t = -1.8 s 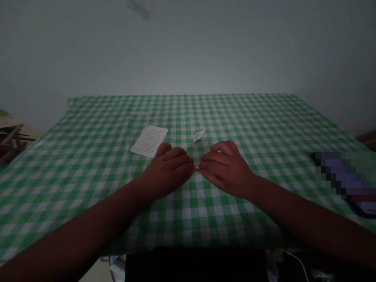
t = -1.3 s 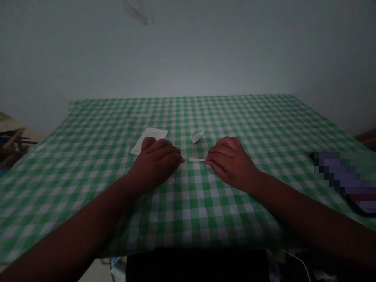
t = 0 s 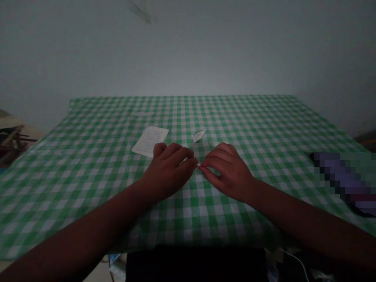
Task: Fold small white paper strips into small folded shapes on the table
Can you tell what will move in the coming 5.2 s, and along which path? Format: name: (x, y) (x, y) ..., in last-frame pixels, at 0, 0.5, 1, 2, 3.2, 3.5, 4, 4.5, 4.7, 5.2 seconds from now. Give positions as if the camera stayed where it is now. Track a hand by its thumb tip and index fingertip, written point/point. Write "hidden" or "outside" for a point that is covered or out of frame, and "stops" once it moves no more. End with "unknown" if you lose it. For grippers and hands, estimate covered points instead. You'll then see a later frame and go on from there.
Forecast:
left hand: (192, 166)/(196, 164) (198, 171)/(196, 173) (196, 169)/(193, 172) (192, 166)/(192, 165) (198, 170)/(198, 170) (198, 170)/(196, 172) (196, 168)/(195, 169) (196, 168)/(194, 171) (193, 165)/(192, 167) (193, 164)/(195, 163)
right hand: (203, 169)/(204, 170) (206, 168)/(206, 170) (210, 165)/(209, 164) (206, 167)/(207, 165) (205, 167)/(204, 168) (208, 164)/(207, 165) (207, 167)/(205, 165) (208, 162)/(208, 163) (216, 154)/(215, 155) (202, 165)/(203, 165)

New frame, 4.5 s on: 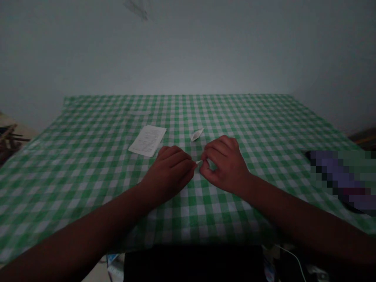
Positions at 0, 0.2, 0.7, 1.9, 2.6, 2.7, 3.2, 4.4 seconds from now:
white paper folded into a triangular hat shape: (199, 162) (199, 157) (195, 159) (192, 159) stops
left hand: (193, 168)/(192, 170) (190, 165)/(190, 166) (190, 164)/(192, 163) (185, 162)/(185, 162) (185, 163)/(186, 166) (187, 164)/(189, 165) (181, 161)/(181, 164) (178, 157)/(181, 157)
right hand: (206, 161)/(205, 162) (214, 154)/(213, 154) (200, 164)/(200, 164) stops

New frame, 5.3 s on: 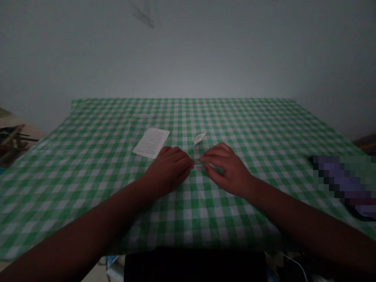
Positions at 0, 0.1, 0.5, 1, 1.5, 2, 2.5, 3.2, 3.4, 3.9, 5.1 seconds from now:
white paper folded into a triangular hat shape: (197, 163) (197, 165) (196, 172) (195, 173) (194, 172) (194, 171) (195, 167) (195, 166) (195, 163) (195, 163) (197, 167)
left hand: (192, 168)/(192, 167) (189, 166)/(191, 166) (192, 177)/(193, 170) (190, 177)/(195, 169) (186, 172)/(184, 173) (187, 173)/(189, 173) (187, 172)/(187, 172) (188, 170)/(190, 167) (187, 168)/(187, 167) (187, 166)/(188, 161) (190, 170)/(193, 169)
right hand: (206, 166)/(201, 165) (211, 163)/(207, 165) (211, 164)/(216, 172) (198, 181)/(197, 166) (198, 180)/(197, 170) (198, 177)/(200, 174) (202, 172)/(203, 173) (203, 169)/(203, 170) (204, 166)/(205, 167) (204, 167)/(205, 169) (204, 170)/(203, 171)

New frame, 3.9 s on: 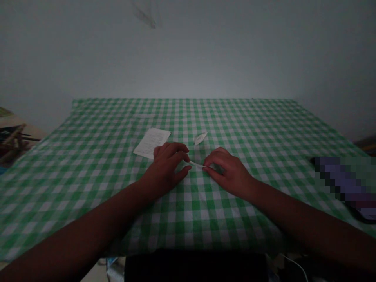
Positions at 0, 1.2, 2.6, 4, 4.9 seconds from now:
left hand: (188, 167)/(189, 162) (191, 171)/(193, 170) (191, 166)/(189, 164) (191, 166)/(190, 166) (189, 165)/(190, 168)

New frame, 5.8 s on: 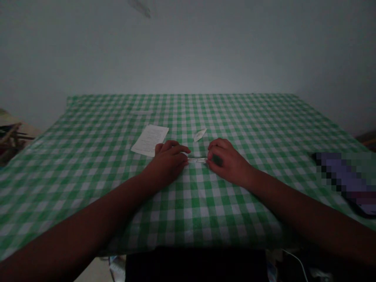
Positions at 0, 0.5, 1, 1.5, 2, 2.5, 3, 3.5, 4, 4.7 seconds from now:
right hand: (210, 161)/(209, 161) (207, 163)/(207, 160) (207, 162)/(207, 160) (205, 164)/(207, 161) (205, 161)/(205, 160) (205, 159)/(203, 160) (205, 158)/(203, 160) (203, 157)/(205, 160) (206, 159)/(203, 158) (206, 159)/(204, 158)

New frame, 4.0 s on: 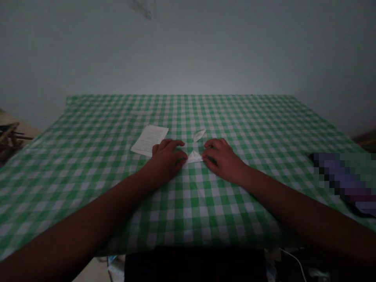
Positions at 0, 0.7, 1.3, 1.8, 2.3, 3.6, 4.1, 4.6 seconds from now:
left hand: (184, 161)/(186, 160) (182, 165)/(185, 163) (182, 168)/(198, 162) (182, 168)/(197, 163) (181, 167)/(197, 163) (182, 170)/(192, 166) (188, 169)/(195, 169) (188, 169)/(195, 170)
right hand: (205, 159)/(203, 159) (206, 160)/(203, 158) (210, 161)/(209, 161) (214, 161)/(204, 159) (216, 163)/(209, 164) (208, 170)/(195, 169) (212, 161)/(206, 163) (210, 169)/(205, 171)

